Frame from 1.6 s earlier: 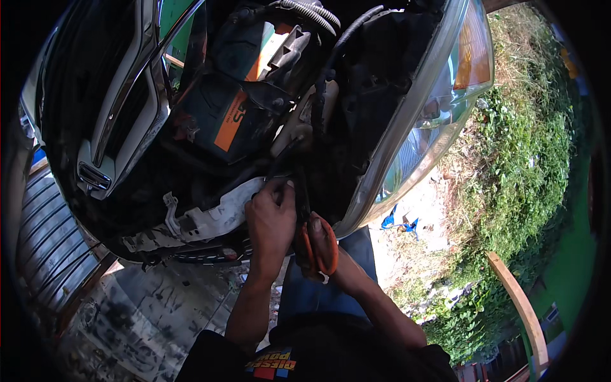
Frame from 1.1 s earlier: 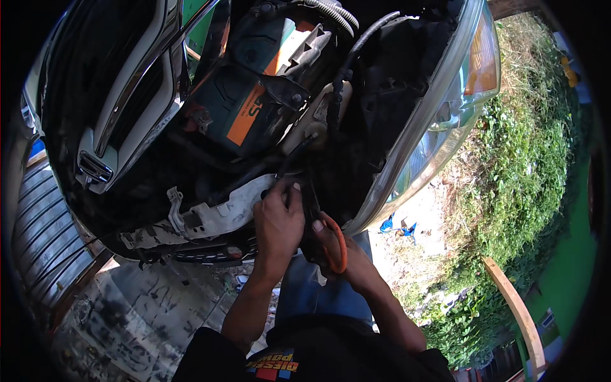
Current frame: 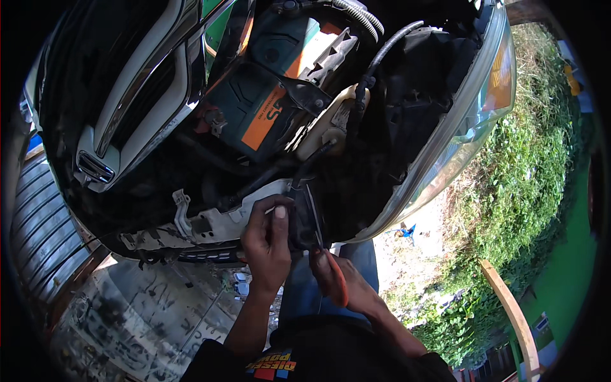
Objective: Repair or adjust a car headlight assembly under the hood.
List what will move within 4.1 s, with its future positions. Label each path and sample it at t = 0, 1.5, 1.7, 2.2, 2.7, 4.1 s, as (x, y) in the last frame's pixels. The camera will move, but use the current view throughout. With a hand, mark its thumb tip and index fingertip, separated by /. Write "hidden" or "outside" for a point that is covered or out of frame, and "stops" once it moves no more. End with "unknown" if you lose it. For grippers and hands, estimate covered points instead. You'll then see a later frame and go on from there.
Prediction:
orange-handled scissors: (327, 256) (364, 299) (365, 298) (388, 257) (393, 224) hidden
red-handled pliers: hidden (375, 209) (375, 209) (375, 209) (375, 209) (361, 233)
left hand: (278, 211)/(285, 206) (307, 186)/(312, 171) (302, 186)/(302, 168) (308, 179)/(308, 162) (174, 138)/(176, 123) (317, 167)/(332, 154)
right hand: (316, 256)/(320, 272) (361, 301)/(355, 305) (362, 298)/(356, 305) (382, 263)/(380, 268) (383, 227)/(389, 230) (363, 283)/(359, 270)

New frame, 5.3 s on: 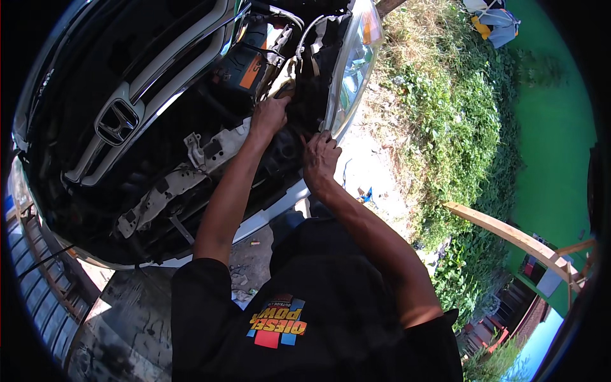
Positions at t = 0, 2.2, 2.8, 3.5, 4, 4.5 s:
red-handled pliers: (307, 139) (296, 140) (293, 151) (318, 162) (312, 169) (305, 160)
left hand: (284, 112)/(287, 99) (287, 165)/(286, 164) (287, 129)/(287, 128) (291, 136)/(291, 131) (282, 133)/(282, 129) (282, 131)/(282, 126)
right hand: (303, 139)/(322, 137) (304, 149)/(296, 145) (300, 162)/(292, 153) (327, 177)/(314, 181) (324, 183)/(310, 188) (315, 175)/(306, 179)

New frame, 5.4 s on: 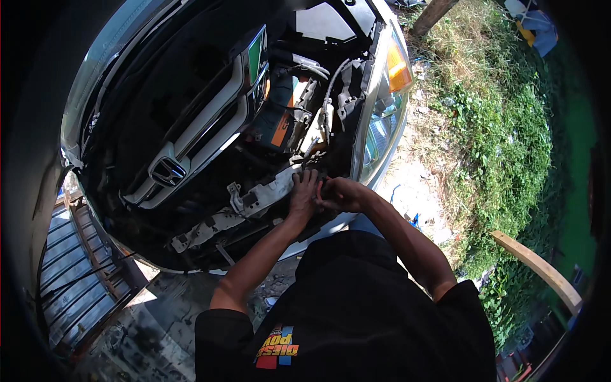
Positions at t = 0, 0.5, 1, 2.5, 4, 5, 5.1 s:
red-handled pliers: (321, 188) (323, 187) (329, 176) (326, 199) (336, 191) (338, 183) (339, 183)
left hand: (317, 205)/(316, 180) (319, 195)/(318, 176) (308, 205)/(311, 197) (323, 164)/(327, 172) (332, 174)/(339, 173) (334, 175)/(348, 180) (332, 172)/(348, 179)
right hand: (323, 194)/(323, 198) (321, 173)/(313, 186) (325, 190)/(328, 186) (319, 185)/(318, 198) (338, 193)/(343, 197) (337, 189)/(348, 197) (337, 189)/(349, 193)

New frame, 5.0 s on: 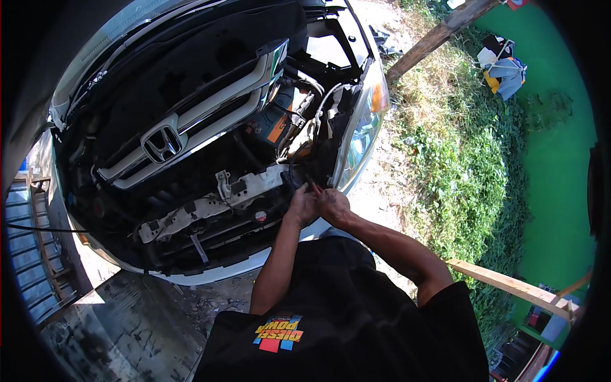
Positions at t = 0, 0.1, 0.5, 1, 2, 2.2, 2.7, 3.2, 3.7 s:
left hand: (310, 183)/(323, 188) (309, 180)/(324, 187) (307, 173)/(321, 177) (306, 175)/(322, 179) (310, 179)/(323, 183) (311, 181)/(324, 184) (302, 181)/(312, 181) (308, 184)/(321, 190) (310, 185)/(319, 195)
right hand: (315, 193)/(323, 203) (314, 193)/(324, 199) (319, 191)/(322, 186) (321, 191)/(325, 198) (310, 190)/(322, 193) (312, 187)/(326, 188) (319, 207)/(322, 183) (322, 203)/(317, 205) (325, 203)/(315, 201)

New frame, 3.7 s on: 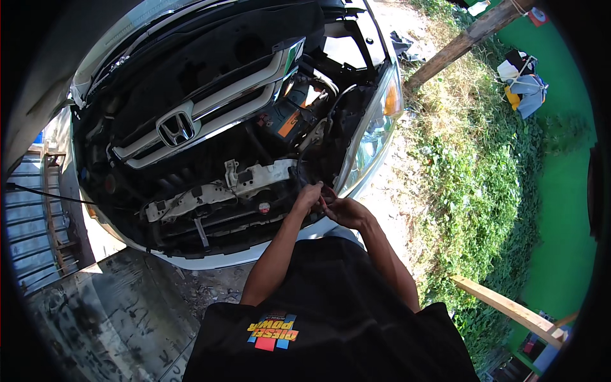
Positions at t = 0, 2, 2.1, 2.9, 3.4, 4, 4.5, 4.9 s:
red-handled pliers: (324, 198) (326, 199) (326, 200) (347, 227) (369, 201) (420, 201) (424, 162) (425, 134)
left hand: (320, 183)/(328, 194) (332, 174)/(312, 167) (332, 174)/(312, 168) (326, 209)/(329, 216) (346, 202)/(355, 199) (389, 195)/(382, 195) (369, 200)/(364, 202) (375, 178)/(369, 176)
right hand: (332, 202)/(323, 198) (397, 125)/(397, 126) (397, 125)/(397, 126) (401, 151)/(401, 151) (378, 212)/(373, 206) (423, 208)/(425, 213) (432, 182)/(432, 189) (420, 137)/(420, 142)

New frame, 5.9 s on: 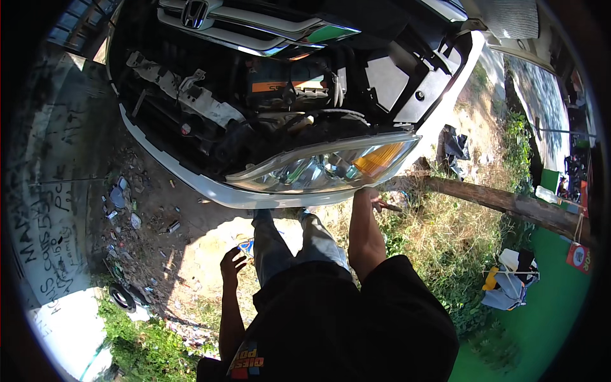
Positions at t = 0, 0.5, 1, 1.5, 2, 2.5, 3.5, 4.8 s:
red-handled pliers: (387, 205) (388, 196) (385, 158) (296, 112) (234, 94) (234, 93) (232, 97) hidden
left hand: (230, 253)/(235, 248) (295, 214)/(298, 215) (359, 196)/(371, 199) (366, 185)/(370, 173) (354, 184)/(357, 185) (261, 142)/(249, 136) (263, 140)/(256, 134) (256, 146)/(260, 146)
right hand: (378, 201)/(374, 203) (388, 202)/(389, 210) (377, 181)/(377, 179) (310, 114)/(296, 110) (248, 104)/(238, 97) (255, 117)/(244, 107) (248, 115)/(241, 111) (230, 131)/(222, 132)

